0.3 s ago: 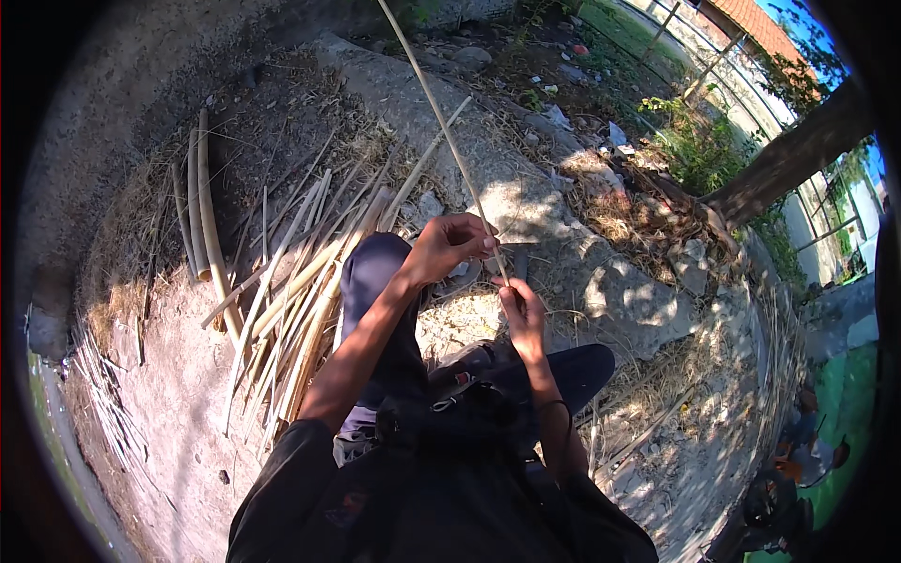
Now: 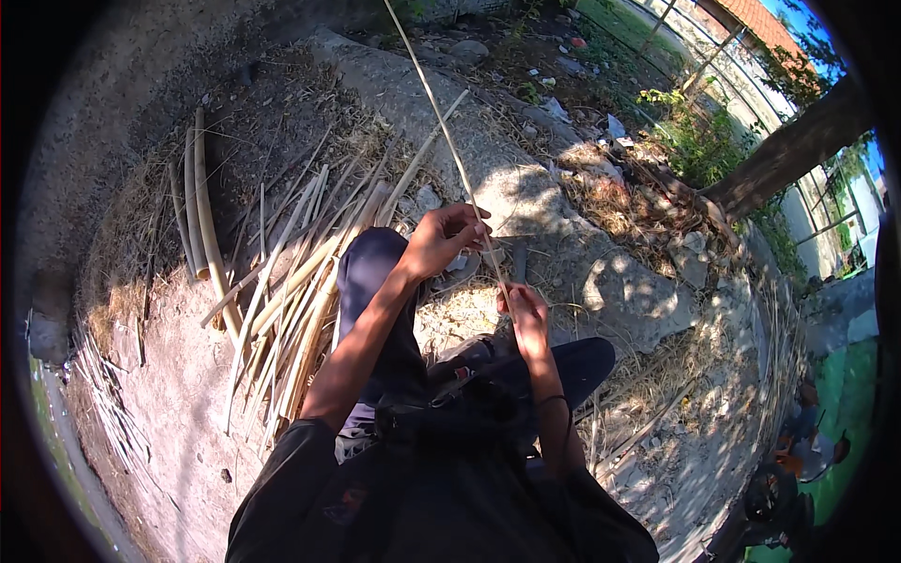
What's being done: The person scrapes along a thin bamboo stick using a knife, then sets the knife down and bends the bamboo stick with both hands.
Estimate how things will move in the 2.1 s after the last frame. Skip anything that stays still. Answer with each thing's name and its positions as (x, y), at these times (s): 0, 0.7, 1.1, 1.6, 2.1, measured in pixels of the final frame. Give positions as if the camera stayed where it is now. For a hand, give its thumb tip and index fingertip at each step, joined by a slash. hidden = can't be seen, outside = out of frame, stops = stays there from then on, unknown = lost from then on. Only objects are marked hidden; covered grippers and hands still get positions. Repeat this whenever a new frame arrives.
thin bamboo stick: (453, 148) (466, 173) (473, 176) stops
left hand: (483, 227)/(489, 221) (482, 233)/(481, 232) (487, 238)/(479, 235) stops
right hand: (514, 290)/(500, 285) (501, 316)/(489, 309) (496, 317)/(482, 313) stops

